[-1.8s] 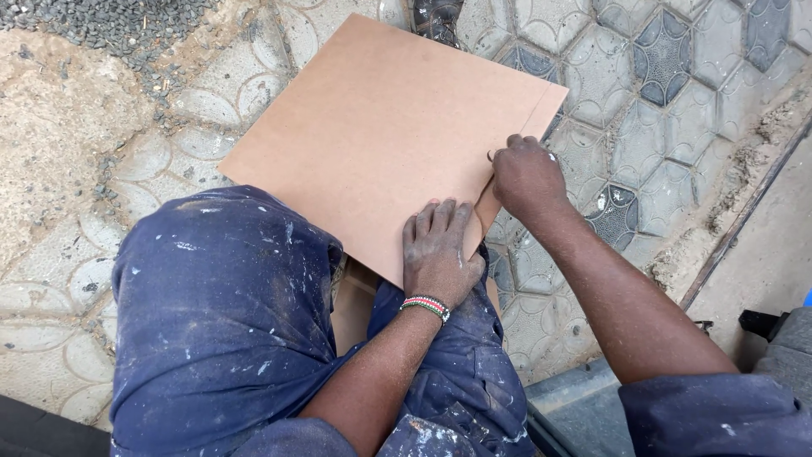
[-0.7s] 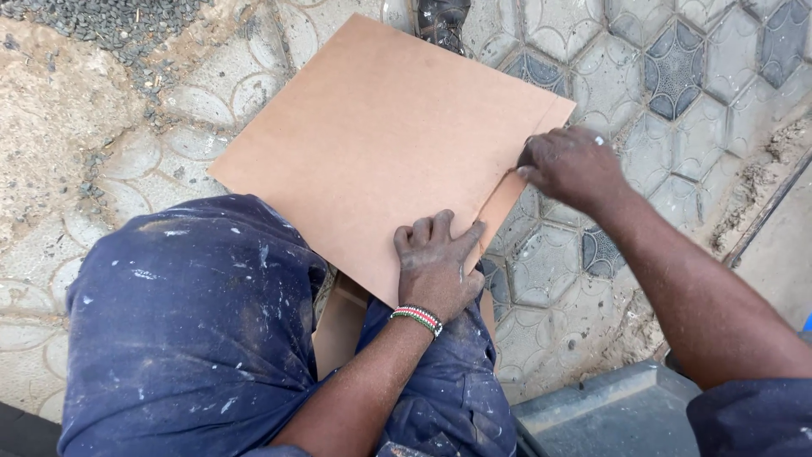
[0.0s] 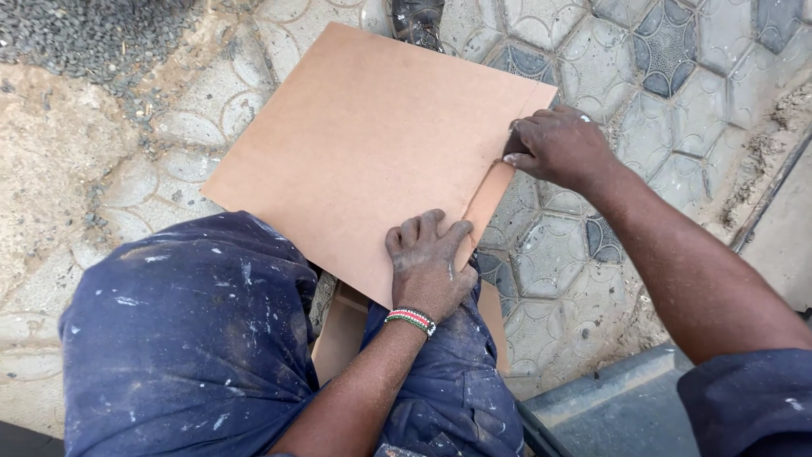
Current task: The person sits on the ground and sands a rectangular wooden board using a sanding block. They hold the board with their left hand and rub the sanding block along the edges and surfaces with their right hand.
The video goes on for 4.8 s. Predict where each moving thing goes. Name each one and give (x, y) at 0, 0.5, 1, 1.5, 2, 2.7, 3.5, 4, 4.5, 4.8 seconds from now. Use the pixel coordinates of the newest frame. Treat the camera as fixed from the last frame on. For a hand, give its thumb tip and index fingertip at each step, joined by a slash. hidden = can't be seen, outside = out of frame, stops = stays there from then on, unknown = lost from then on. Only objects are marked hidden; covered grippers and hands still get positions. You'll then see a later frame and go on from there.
dark folded sandpaper block: (514, 143) (513, 143) (520, 145) (513, 159) (494, 185) (493, 240) (504, 264) (528, 251) (488, 222) (490, 246)
left hand: (462, 269)/(466, 230) (463, 267)/(467, 229) (464, 265)/(465, 226) (464, 241)/(453, 211) (457, 233)/(454, 211) (447, 232)/(452, 210) (466, 235)/(460, 214) (460, 248)/(464, 212) (444, 235)/(439, 204) (436, 227)/(441, 206)
right hand: (516, 162)/(529, 148) (512, 157)/(532, 143) (520, 150)/(530, 148) (516, 159)/(526, 161) (508, 189)/(498, 190) (497, 238)/(494, 245) (514, 266)/(523, 269) (523, 233)/(524, 233) (478, 206)/(493, 202) (475, 227)/(491, 234)

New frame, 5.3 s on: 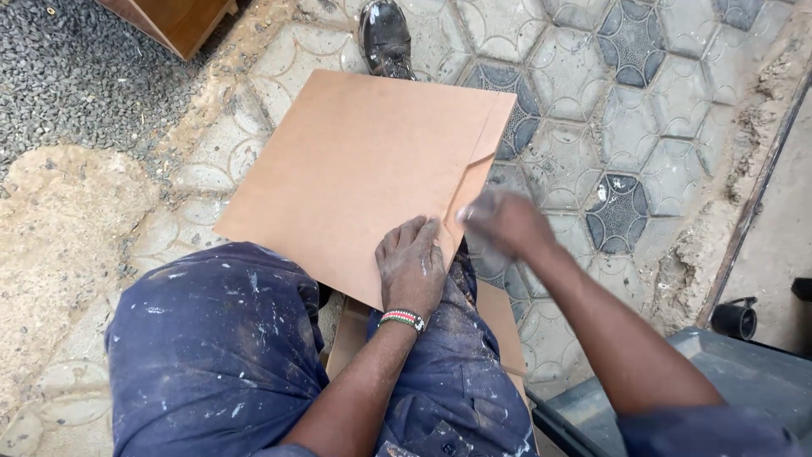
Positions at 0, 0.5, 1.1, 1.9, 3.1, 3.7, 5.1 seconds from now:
dark folded sandpaper block: (486, 231) (487, 242) (494, 241) (489, 243) (510, 181) (521, 261) (539, 217)
left hand: (435, 246)/(436, 224) (435, 247)/(438, 224) (439, 246)/(441, 222) (440, 247)/(442, 221) (441, 245)/(439, 221) (443, 255)/(439, 216) (430, 278)/(427, 199)
right hand: (467, 216)/(479, 219) (464, 230)/(484, 235) (473, 223)/(488, 231) (469, 221)/(486, 219) (490, 169)/(518, 175) (508, 245)/(522, 259) (524, 208)/(531, 200)

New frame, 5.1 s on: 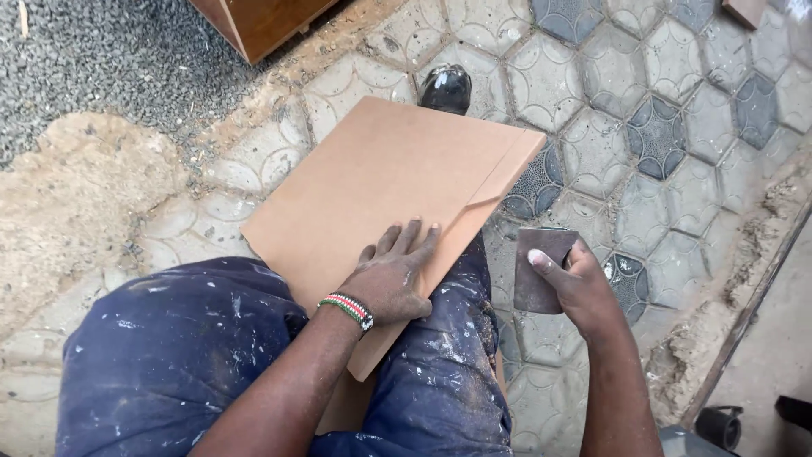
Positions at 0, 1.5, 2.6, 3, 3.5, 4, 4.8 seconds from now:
tan wooden board with a notched edge: (387, 213) (367, 198) (386, 190) (403, 180) (400, 206) (393, 198) (389, 195)
dark folded sandpaper block: (543, 269) (537, 159) (488, 239) (483, 284) (474, 247) (471, 245) (450, 264)
left hand: (423, 309)/(434, 230) (422, 216)/(425, 196) (438, 258)/(448, 219) (412, 277)/(418, 227) (401, 287)/(415, 246) (410, 287)/(418, 249) (410, 286)/(418, 247)
right hand: (530, 257)/(537, 252) (526, 179)/(552, 159) (487, 239)/(508, 220) (454, 313)/(501, 272) (480, 272)/(471, 234) (480, 264)/(467, 247) (468, 284)/(456, 281)

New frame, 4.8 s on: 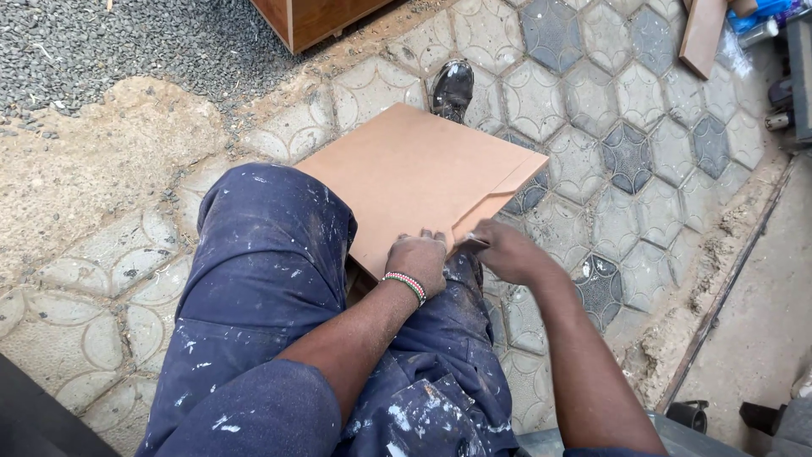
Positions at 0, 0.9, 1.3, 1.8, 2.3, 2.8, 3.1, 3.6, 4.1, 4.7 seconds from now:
dark folded sandpaper block: (472, 242) (484, 215) (470, 237) (498, 256) (510, 284) (503, 234) (573, 236) (513, 203) (541, 193) (503, 212)
left hand: (430, 269)/(436, 237) (436, 268)/(439, 236) (436, 267)/(439, 236) (435, 271)/(449, 240) (446, 264)/(452, 261) (448, 257)/(453, 249) (447, 255)/(450, 247) stops
right hand: (488, 259)/(476, 258) (493, 227)/(485, 225) (482, 247)/(469, 244) (500, 277)/(483, 251) (488, 271)/(500, 234) (510, 253)/(490, 217) (542, 225)/(565, 194) (511, 224)/(515, 189) (529, 211)/(535, 201) (507, 229)/(496, 217)

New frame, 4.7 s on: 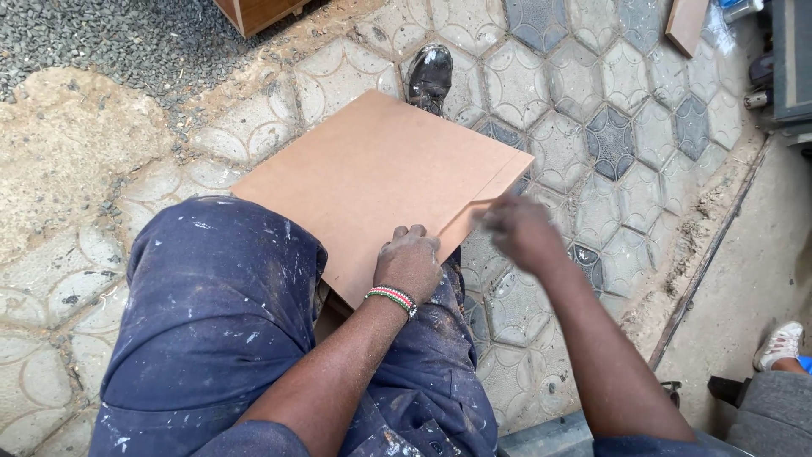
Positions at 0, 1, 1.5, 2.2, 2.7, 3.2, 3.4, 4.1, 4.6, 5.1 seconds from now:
tan wooden board with a notched edge: (381, 190) (394, 192) (384, 192) (383, 193) (385, 194) (378, 191) (382, 192) (380, 189) (376, 183) (413, 178)
dark folded sandpaper block: (492, 218) (474, 245) (518, 243) (494, 238) (479, 257) (460, 206) (468, 223) (486, 223) (488, 247) (456, 227)
left hand: (433, 259)/(432, 254) (440, 272)/(453, 251) (428, 244)/(436, 238) (417, 267)/(423, 247) (421, 271)/(425, 247) (415, 246)/(416, 236) (405, 243)/(410, 230) (401, 243)/(408, 229) (431, 258)/(427, 226) (389, 252)/(398, 211)
right hand: (496, 237)/(485, 223) (481, 257)/(473, 246) (502, 238)/(518, 249) (481, 227)/(507, 236) (477, 246)/(488, 254) (447, 233)/(453, 229) (464, 218)/(469, 220) (498, 223)/(479, 229) (479, 247)/(483, 246) (452, 241)/(450, 210)

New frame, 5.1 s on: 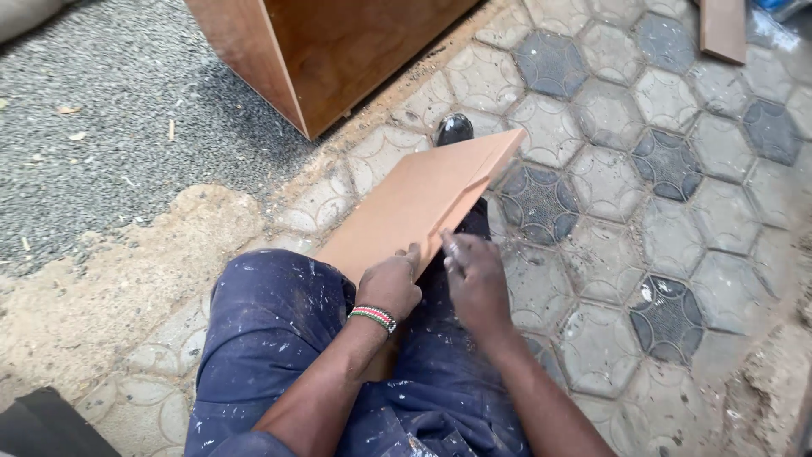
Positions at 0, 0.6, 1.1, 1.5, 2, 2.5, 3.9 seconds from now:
dark folded sandpaper block: (453, 248) (440, 252) (442, 270) (439, 287) (433, 296) (453, 297) (434, 274)
left hand: (405, 283)/(411, 248) (396, 281)/(408, 251) (401, 287)/(401, 250) (423, 268)/(415, 248) (409, 280)/(416, 245) (412, 302)/(406, 264) (408, 289)/(414, 249)
right hand: (451, 260)/(445, 234) (426, 273)/(408, 250) (457, 277)/(428, 257) (440, 275)/(452, 281) (432, 289)/(437, 282) (456, 272)/(456, 270) (418, 225)/(418, 238)

